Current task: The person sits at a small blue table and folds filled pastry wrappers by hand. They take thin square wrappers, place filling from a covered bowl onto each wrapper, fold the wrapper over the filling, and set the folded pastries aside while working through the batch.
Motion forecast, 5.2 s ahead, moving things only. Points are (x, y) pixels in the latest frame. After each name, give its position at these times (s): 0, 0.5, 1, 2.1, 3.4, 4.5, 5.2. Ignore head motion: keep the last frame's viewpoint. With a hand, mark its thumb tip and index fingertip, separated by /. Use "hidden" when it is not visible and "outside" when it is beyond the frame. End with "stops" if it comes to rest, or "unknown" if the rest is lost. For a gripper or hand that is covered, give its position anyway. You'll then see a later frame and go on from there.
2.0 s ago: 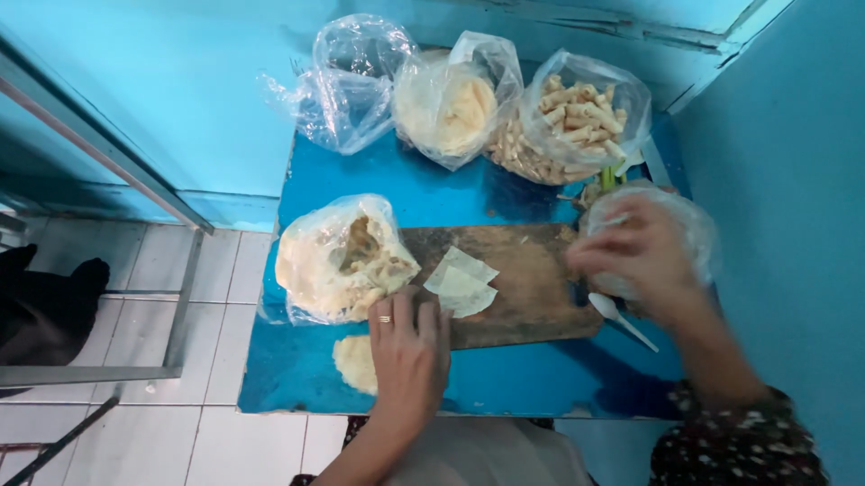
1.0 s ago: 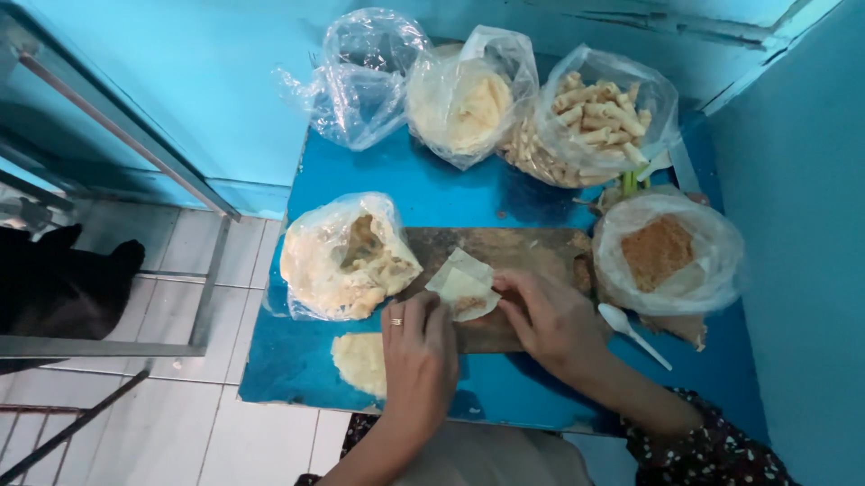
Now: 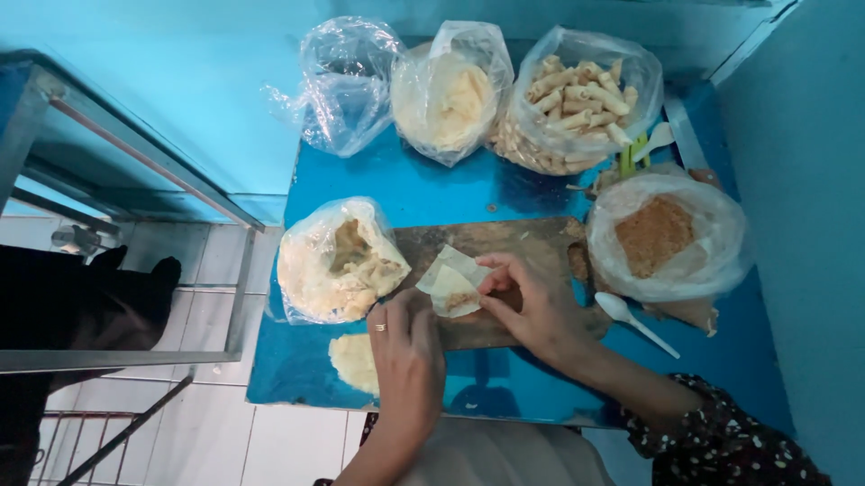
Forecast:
thin pale square pastry wrapper: (453, 282) (459, 283) (460, 281) (449, 276) (436, 280) (442, 280) (436, 274)
left hand: (431, 324)/(430, 307) (438, 319)/(433, 305) (446, 319)/(445, 309) (444, 334)/(444, 305) (434, 317)/(434, 303) (431, 307)/(430, 294) (432, 306)/(432, 284)
right hand: (483, 301)/(481, 262) (488, 298)/(488, 260) (489, 296)/(489, 258) (478, 308)/(473, 265) (454, 291)/(451, 261) (493, 331)/(465, 318) (454, 277)/(451, 249)

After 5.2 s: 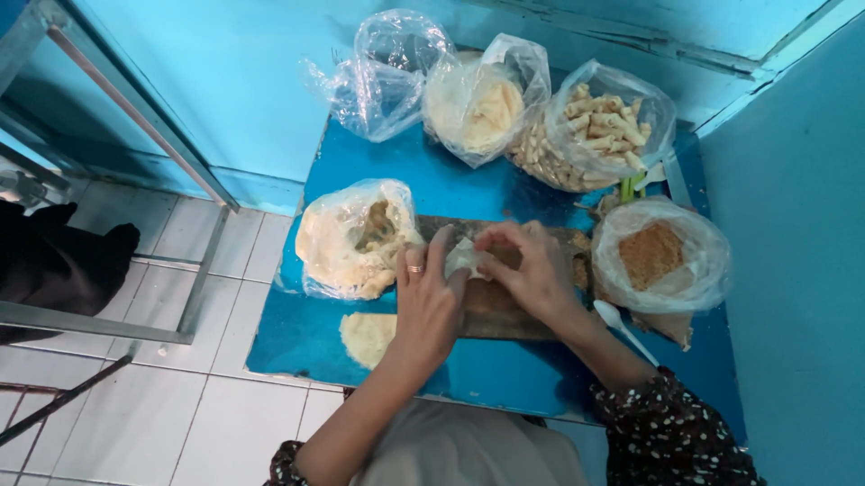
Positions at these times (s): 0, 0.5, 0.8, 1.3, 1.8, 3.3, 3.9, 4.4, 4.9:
thin pale square pastry wrapper: (465, 259) (471, 257) (470, 256) (461, 254) (474, 258) (473, 260) (475, 257) (474, 262) (481, 270)
left hand: (458, 288)/(461, 267) (457, 284)/(461, 264) (455, 284)/(459, 265) (464, 282)/(461, 263) (469, 281)/(467, 269) (469, 286)/(465, 272) (465, 286)/(471, 261) (483, 295)/(486, 273) (488, 311)/(498, 281)
right hand: (482, 264)/(483, 238) (524, 297)/(495, 273) (519, 305)/(492, 288) (473, 264)/(479, 229) (497, 288)/(488, 243) (495, 274)/(488, 245) (494, 268)/(493, 241) (498, 272)/(500, 242) (500, 276)/(507, 253)

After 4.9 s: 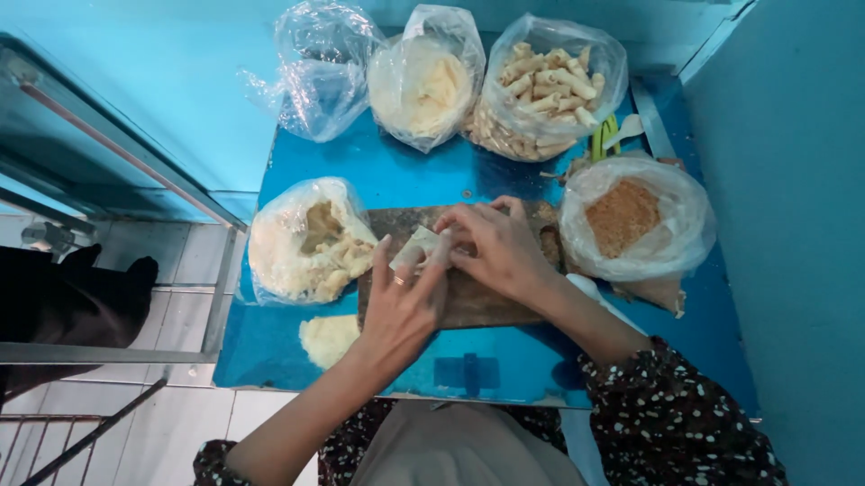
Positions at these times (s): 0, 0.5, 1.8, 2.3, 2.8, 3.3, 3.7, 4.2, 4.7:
thin pale square pastry wrapper: (419, 251) (413, 247) (401, 241) (396, 241) (397, 237) (404, 224) (392, 227) (406, 234) (396, 233)
left hand: (432, 294)/(437, 260) (413, 306)/(421, 263) (408, 298)/(409, 255) (406, 301)/(409, 258) (383, 280)/(382, 243) (391, 256)/(391, 236) (387, 258)/(389, 227) (392, 279)/(392, 247) (386, 294)/(386, 252)
right hand: (444, 255)/(445, 229) (437, 257)/(433, 231) (425, 247)/(419, 227) (413, 251)/(414, 241) (412, 245)/(417, 236) (415, 240)/(417, 232) (409, 229)/(414, 217) (409, 230)/(408, 219) (397, 216)/(398, 207)

